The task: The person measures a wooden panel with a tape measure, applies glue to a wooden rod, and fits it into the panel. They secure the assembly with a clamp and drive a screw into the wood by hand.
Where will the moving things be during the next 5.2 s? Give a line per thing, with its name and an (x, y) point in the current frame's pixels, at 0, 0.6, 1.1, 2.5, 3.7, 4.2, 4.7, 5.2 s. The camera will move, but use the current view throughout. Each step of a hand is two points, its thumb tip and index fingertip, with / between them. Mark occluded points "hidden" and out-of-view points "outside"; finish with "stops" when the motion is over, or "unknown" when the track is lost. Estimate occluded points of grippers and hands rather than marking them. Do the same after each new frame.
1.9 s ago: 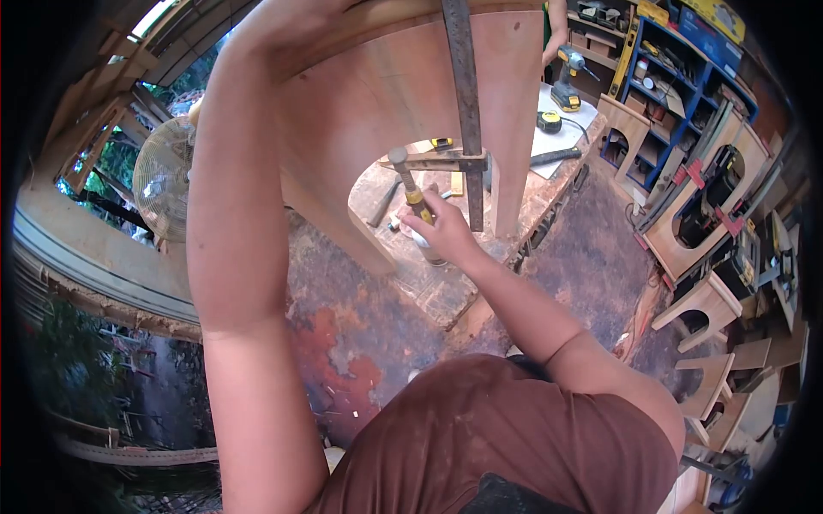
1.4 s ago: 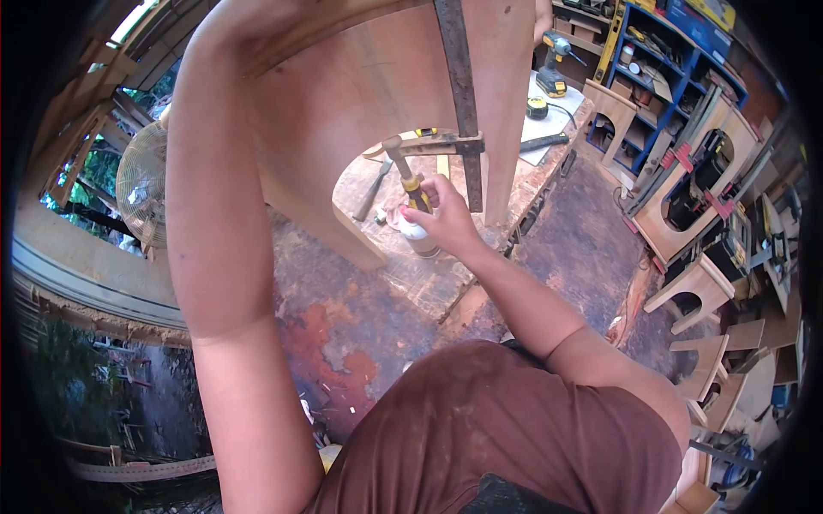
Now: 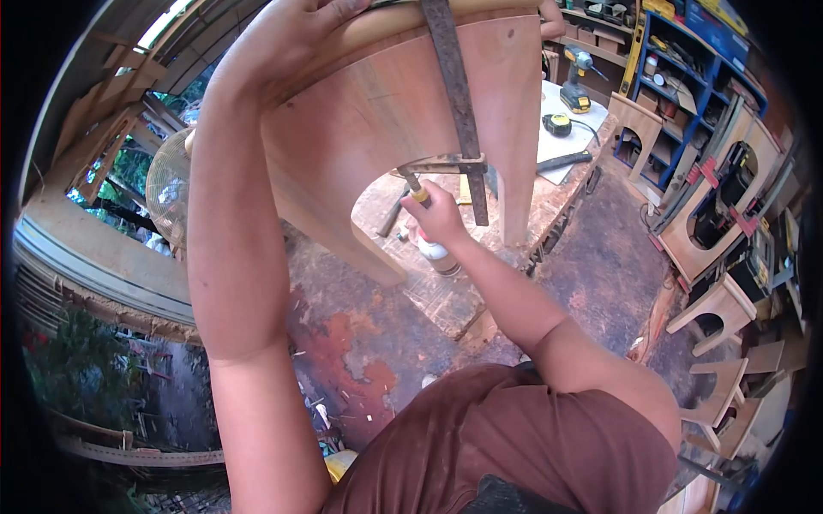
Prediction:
arched wooden panel with rounded top rod: (392, 109) (394, 111) (397, 113) (416, 94) (463, 109) (449, 116) (453, 114) (454, 112)
metal bar clamp with yellow handle: (462, 109) (461, 111) (462, 113) (462, 87) (445, 123) (393, 152) (404, 143) (409, 139)
white glue bottle with red cap: (437, 253) (437, 253) (437, 253) (567, 184) (537, 174) stops
left hand: outside outside outside outside/(362, 9) (429, 22)/(338, 27) (427, 26)/(327, 29) (434, 26)/(335, 23) (428, 22)/(336, 20)
right hand: (400, 198)/(413, 194) (400, 194)/(416, 193) (401, 203)/(416, 198) (552, 186)/(570, 166) (442, 252)/(449, 206) (417, 225)/(407, 213) (422, 207)/(410, 180) (439, 218)/(411, 203)

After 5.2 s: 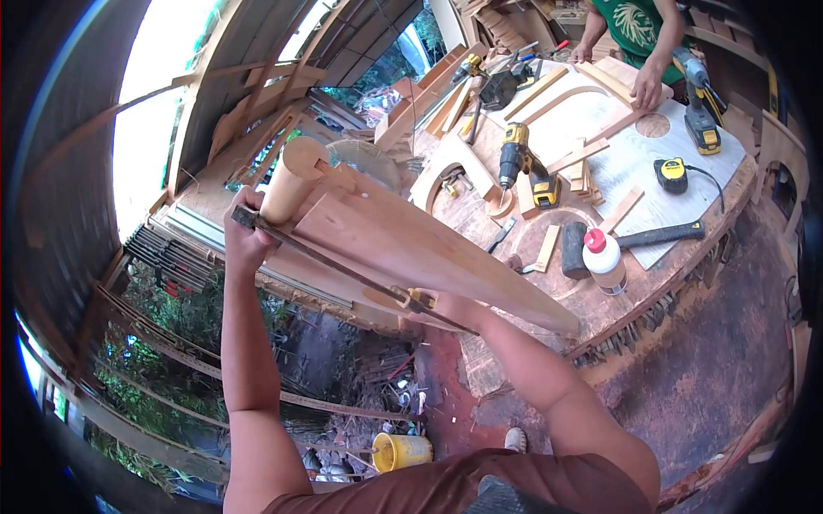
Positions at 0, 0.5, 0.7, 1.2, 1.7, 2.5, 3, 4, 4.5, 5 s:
arched wooden panel with rounded top rod: (383, 247) (383, 242) (382, 236) (382, 239) (383, 238) (376, 235) (335, 254) (279, 276) (304, 269) (305, 272)
metal bar clamp with yellow handle: (347, 272) (351, 267) (351, 266) (352, 268) (353, 267) (358, 260) (385, 232) (420, 280) hidden hidden
left hand: (267, 233)/(264, 205) (269, 231)/(266, 205) (271, 227)/(269, 202) (270, 230)/(268, 205) (268, 230)/(268, 205) (273, 225)/(265, 201) (274, 240)/(262, 190) (266, 265)/(250, 246) (269, 263)/(252, 244) (267, 262)/(252, 250)
right hand: (409, 319)/(406, 296) (416, 314)/(414, 300) (413, 311)/(415, 293) (416, 312)/(412, 303) (412, 304)/(417, 292) (417, 307)/(420, 298) (415, 309)/(421, 297) (439, 293)/(448, 291) (448, 300)/(454, 298) (446, 297)/(461, 290)

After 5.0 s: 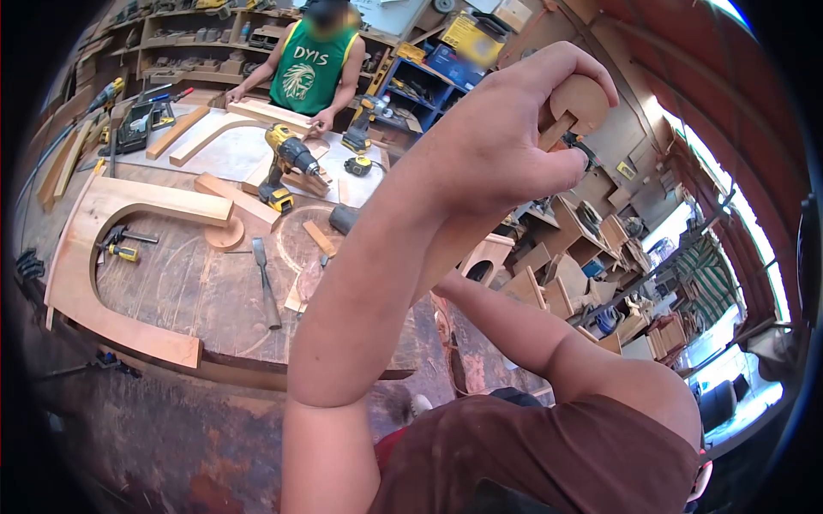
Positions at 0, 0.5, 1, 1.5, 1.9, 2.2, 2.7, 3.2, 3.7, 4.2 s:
arched wooden panel with rounded top rod: (463, 238) (468, 250) (587, 177) (566, 169) (495, 155) (502, 151) (542, 156) (501, 150) (480, 149) (481, 156)
metal bar clamp with yellow handle: hidden hidden (493, 150) (472, 158) (442, 156) (436, 150) (451, 147) (439, 154) (437, 138) (508, 150)
left hand: (572, 153)/(600, 100) (576, 157)/(602, 100) (616, 118)/(580, 85) (610, 149)/(615, 123) (588, 119)/(585, 97) (585, 111)/(582, 88) (586, 111)/(573, 84) (540, 75)/(516, 59) (552, 82)/(520, 48) (527, 57)/(501, 44)
right hand: (398, 255)/(397, 244) (405, 246)/(402, 238) (400, 236)/(398, 234) (406, 252)/(399, 252) (411, 257)/(402, 257) (404, 252)/(394, 247) (401, 250)/(391, 245) (395, 238)/(385, 240) (408, 242)/(394, 238) (444, 310)/(433, 286)

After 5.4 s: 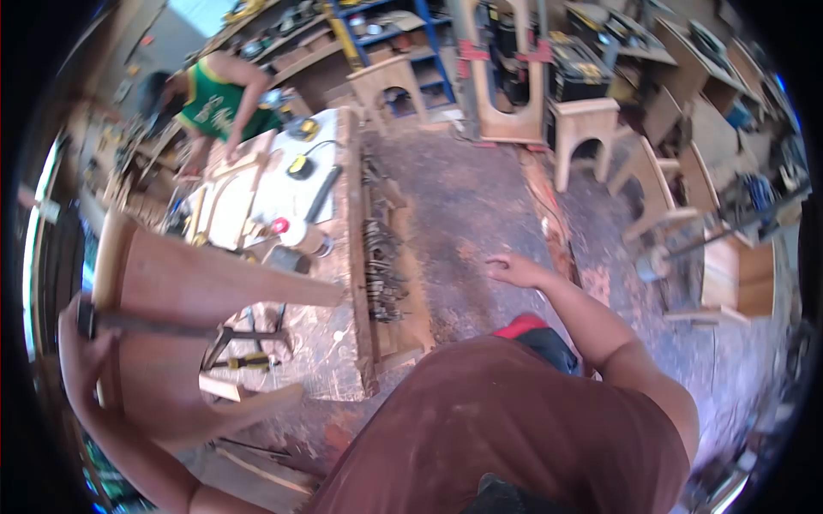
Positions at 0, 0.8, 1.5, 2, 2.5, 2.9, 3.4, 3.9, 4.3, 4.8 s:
arched wooden panel with rounded top rod: (167, 328) (198, 328) (236, 359) (227, 375) (205, 337) (182, 342) (172, 352) (160, 394) (150, 401) (145, 410)
metal bar clamp with yellow handle: (174, 330) (192, 353) (248, 392) (205, 496) (224, 408) (186, 367) (182, 373) (169, 425) (156, 430) (152, 438)
left hand: (110, 326)/(84, 295) (129, 353)/(92, 368) (212, 445)/(146, 452) (201, 452)/(170, 472) (199, 438)/(139, 448) (142, 382)/(87, 372) (136, 428)/(110, 421) (109, 419)/(95, 405) (98, 411)/(87, 399) (102, 413)/(97, 398)
right hand: (489, 272)/(485, 259) (483, 253)/(475, 251) (336, 275)/(309, 261) (266, 336)/(227, 316) (251, 316)/(219, 294) (238, 314)/(223, 281) (231, 331)/(231, 289) (227, 415)/(202, 371) (188, 418)/(163, 379) (176, 451)/(148, 418)

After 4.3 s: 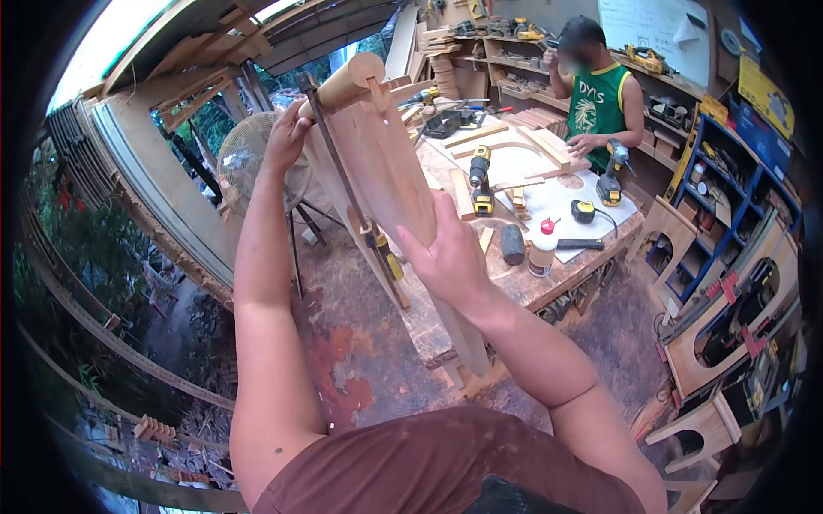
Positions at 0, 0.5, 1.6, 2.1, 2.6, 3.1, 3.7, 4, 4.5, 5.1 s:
arched wooden panel with rounded top rod: (373, 173) (348, 167) (413, 183) (519, 265) (642, 315) (559, 235) (442, 170) (442, 163) (454, 161) (526, 200)
metal bar clamp with yellow handle: (345, 186) (320, 179) (391, 194) (496, 272) (629, 333) (539, 245) (452, 174) (464, 173) (478, 171) (498, 216)
left hand: (313, 112)/(310, 95) (300, 115)/(307, 105) (321, 169)/(318, 117) (397, 202)/(416, 148) (560, 253)/(564, 159) (424, 174)/(428, 107) (365, 137)/(382, 95) (374, 133)/(392, 94) (398, 119)/(410, 88) (401, 136)/(407, 70)
right hand: (402, 226)/(426, 190) (351, 218)/(369, 180) (459, 230)/(485, 206) (554, 332)/(574, 316) (665, 379)/(672, 359) (609, 304)/(618, 278) (500, 196)/(516, 179) (502, 185)/(519, 171) (517, 196)/(531, 189) (570, 282)/(589, 273)

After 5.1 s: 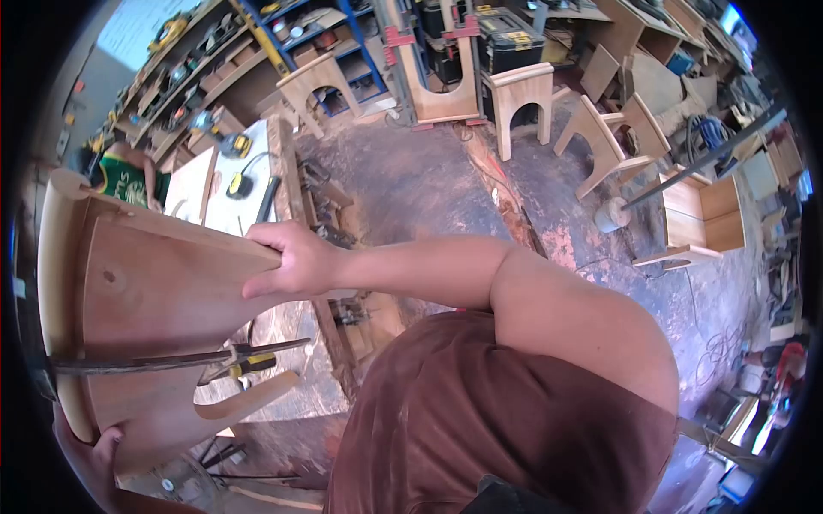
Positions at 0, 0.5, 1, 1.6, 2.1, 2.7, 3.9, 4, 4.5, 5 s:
arched wooden panel with rounded top rod: (161, 321) (499, 66) (520, 84) (535, 113) (539, 97) (531, 113) (527, 118) stops
metal bar clamp with yellow handle: (174, 361) (493, 77) (519, 85) (539, 114) (547, 93) (550, 96) (550, 93) (550, 93) (549, 92) (545, 89)
left hand: (110, 429)/(60, 389) (445, 70)/(382, 28) (507, 80)/(500, 69) (529, 107)/(524, 102) (534, 99)/(532, 97) (540, 102)/(538, 102) (539, 98)/(534, 98) stops
right hand: (248, 297)/(251, 258) (546, 102)/(538, 90) (558, 98)/(558, 89) (556, 104)/(552, 107) (553, 94)/(553, 96) (525, 89)/(518, 80) (529, 92)/(525, 88) (529, 92)/(524, 87) (527, 85)/(521, 81) (521, 79)/(518, 72)

